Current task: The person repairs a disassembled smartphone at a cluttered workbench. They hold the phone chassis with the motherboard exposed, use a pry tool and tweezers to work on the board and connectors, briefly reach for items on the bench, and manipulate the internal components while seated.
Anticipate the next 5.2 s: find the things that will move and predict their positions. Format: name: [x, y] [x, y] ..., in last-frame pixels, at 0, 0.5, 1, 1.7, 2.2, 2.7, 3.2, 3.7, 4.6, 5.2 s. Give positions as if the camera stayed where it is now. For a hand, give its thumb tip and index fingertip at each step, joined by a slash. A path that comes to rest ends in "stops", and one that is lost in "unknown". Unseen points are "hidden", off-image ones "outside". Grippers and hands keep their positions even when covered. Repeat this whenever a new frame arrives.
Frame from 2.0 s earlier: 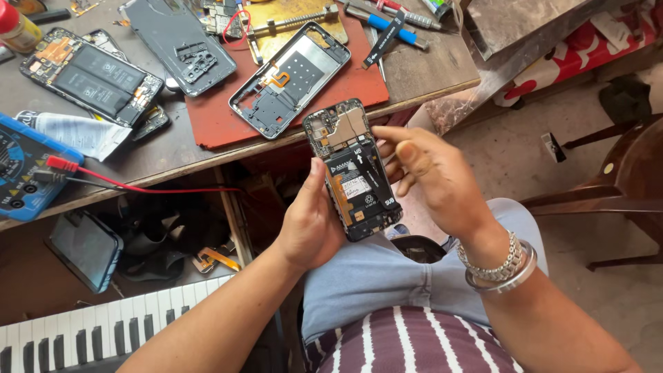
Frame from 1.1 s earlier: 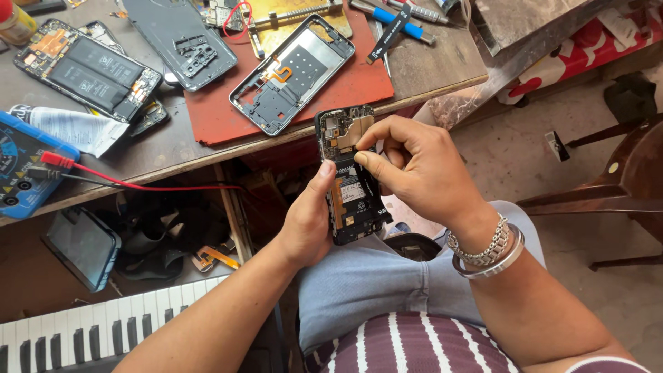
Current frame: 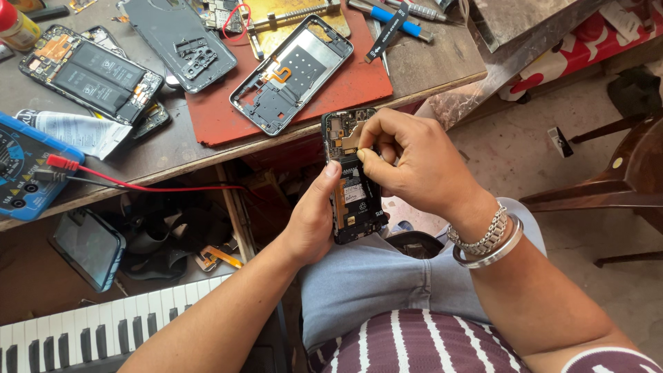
opened smartphone chassis with battery: [353, 176] [351, 175] [350, 180] [348, 173] [337, 161] [319, 155] [322, 166] [322, 176] [322, 182] [328, 187]
black flex cable with white lettering: [372, 191] [370, 185] [369, 189] [370, 183] [361, 170] [346, 166] [355, 169] [428, 71] [345, 39] [345, 39]
black flex cable with white lettering: [386, 33] [386, 33] [386, 33] [386, 33] [386, 33] [386, 33] [386, 33] [386, 33] [386, 33] [384, 74]
left hand: [332, 163]/[377, 167] [330, 160]/[373, 161] [329, 165]/[373, 166] [353, 185]/[369, 157] [352, 174]/[357, 143] [339, 164]/[345, 135] [334, 171]/[348, 146] [330, 180]/[345, 154] [331, 186]/[344, 160] [337, 194]/[349, 164]
right hand: [362, 156]/[368, 147] [359, 155]/[364, 142] [359, 161]/[361, 148] [358, 151]/[362, 144] [357, 143]/[363, 127] [358, 194]/[370, 184] [368, 205]/[388, 186] [428, 102]/[454, 89] [383, 17]/[401, 11] [378, 46]/[410, 24]

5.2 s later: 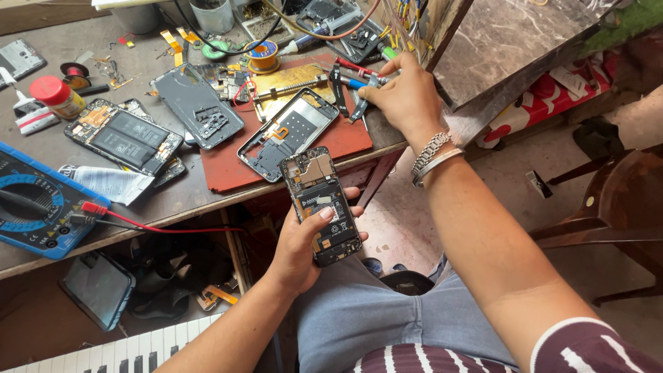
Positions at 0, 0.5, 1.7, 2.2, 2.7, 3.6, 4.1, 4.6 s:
opened smartphone chassis with battery: [321, 206] [325, 215] [331, 223] [325, 222] [318, 222] [324, 219] [332, 223] [331, 223]
black flex cable with white lettering: [362, 104] [415, 117] [384, 220] [368, 227] [372, 215] [374, 52] hidden hidden
left hand: [329, 210]/[340, 187] [321, 214]/[342, 187] [315, 206]/[336, 184] [309, 203]/[333, 181] [301, 203]/[327, 180] [306, 198]/[328, 181] [315, 201]/[335, 185] [315, 202]/[334, 185]
right hand: [362, 94]/[387, 77] [440, 91]/[450, 77] [407, 242]/[385, 200] [409, 221]/[375, 209] [395, 211]/[368, 203] [385, 74]/[379, 74] [389, 60]/[393, 51] [398, 71]/[405, 66]

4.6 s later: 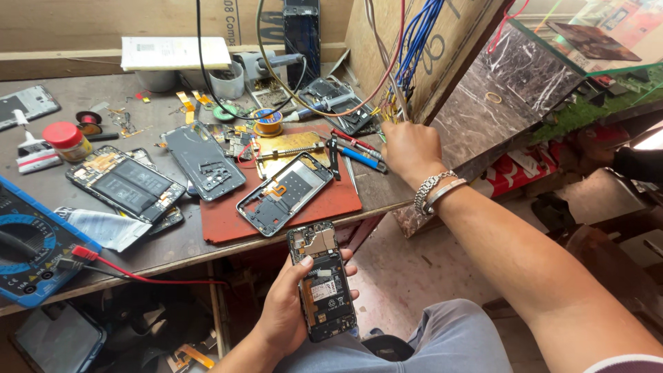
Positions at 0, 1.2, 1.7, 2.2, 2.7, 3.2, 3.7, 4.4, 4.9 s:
opened smartphone chassis with battery: [321, 280] [325, 285] [321, 286] [315, 279] [311, 277] [312, 281] [315, 286] [314, 292] [315, 295]
syringe with blue label: [318, 108] [312, 113] [308, 108] [322, 122] [340, 155] [354, 169] stops
left hand: [308, 258]/[325, 242] [311, 261]/[330, 245] [307, 263]/[326, 246] [302, 256]/[321, 239] [298, 255]/[318, 238] [299, 258]/[318, 242] [302, 263]/[322, 246] [302, 270]/[322, 252] [303, 273]/[323, 255]
right hand: [386, 143]/[391, 140] [334, 109]/[317, 98] [333, 105]/[321, 97] [341, 133]/[337, 119] [353, 169]/[354, 155] [357, 128]/[352, 123] [355, 118]/[355, 110] [349, 132]/[352, 106] [350, 132]/[352, 106]

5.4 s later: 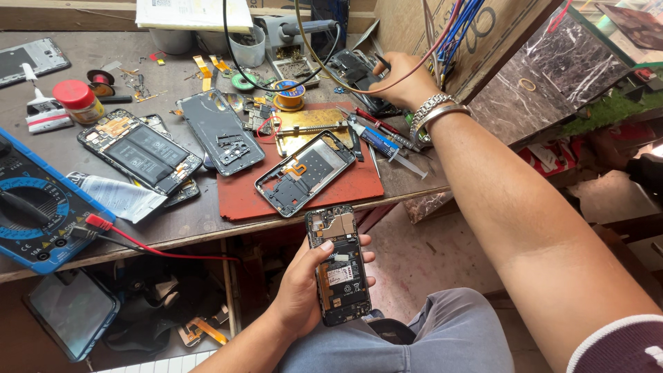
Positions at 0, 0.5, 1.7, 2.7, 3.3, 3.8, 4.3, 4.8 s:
opened smartphone chassis with battery: [338, 264] [339, 266] [338, 267] [323, 263] [296, 246] [285, 225] [283, 230] [287, 230]
black flex cable with white lettering: [382, 62] [383, 59] hidden [490, 181] [556, 161] [662, 189] outside outside
small black camera lens cover: hidden hidden hidden [456, 154] [561, 153] [627, 157] outside outside
left hand: [328, 242]/[346, 227] [330, 244]/[347, 227] [328, 244]/[346, 227] [312, 242]/[331, 225] [285, 231]/[304, 213] [274, 214]/[302, 209] [272, 216]/[292, 209] [278, 219]/[295, 204]
right hand: [372, 91]/[382, 78] [381, 73]/[383, 74] [382, 82]/[379, 74] [469, 174]/[466, 168] [558, 170]/[553, 164] [629, 172]/[631, 172] outside outside

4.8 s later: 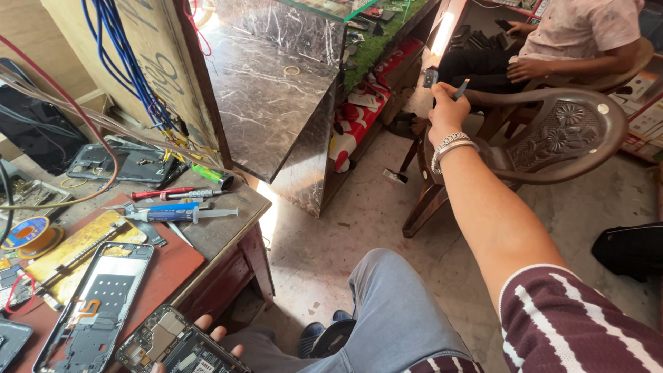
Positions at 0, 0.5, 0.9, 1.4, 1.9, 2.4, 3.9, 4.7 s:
opened smartphone chassis with battery: [182, 350] [182, 353] [183, 354] [189, 353] [187, 354] [183, 361] [193, 359] [197, 359]
black flex cable with white lettering: [460, 90] [461, 91] [459, 90] [509, 32] [493, 52] [494, 62] [249, 334] [248, 337]
small black camera lens cover: [430, 78] [430, 80] [429, 79] [473, 18] [460, 40] [458, 53] hidden hidden
left hand: [159, 352]/[175, 313] [159, 354]/[174, 315] [161, 353]/[174, 317] [159, 355]/[177, 315] [157, 358]/[175, 316] [154, 363]/[170, 324] [166, 354]/[189, 313] [169, 355]/[192, 314]
right hand: [435, 82]/[437, 84] [436, 85]/[439, 86] [434, 84]/[438, 84] [481, 19]/[490, 19] [464, 39]/[475, 42] [466, 48]/[473, 52] [250, 319]/[243, 320] [248, 321]/[243, 319]

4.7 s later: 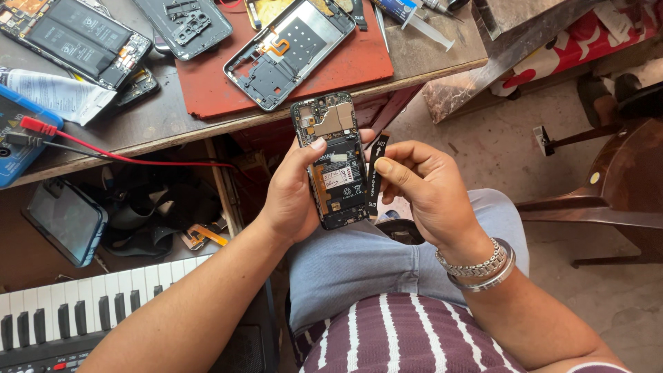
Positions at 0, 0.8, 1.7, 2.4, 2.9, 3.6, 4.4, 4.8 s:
black flex cable with white lettering: [375, 176] [404, 163] [422, 184] [424, 179] [425, 180] [423, 180] [412, 177] [405, 175]
left hand: [321, 140]/[348, 121] [318, 140]/[347, 118] [313, 149]/[351, 119] [315, 155]/[348, 120] [312, 157]/[346, 122] unknown
right hand: [386, 163]/[379, 159] [410, 151]/[399, 136] [382, 202]/[383, 174] [385, 198]/[386, 178] [389, 204]/[387, 180] [386, 207]/[384, 182] [415, 184]/[391, 160] [412, 191]/[410, 150]

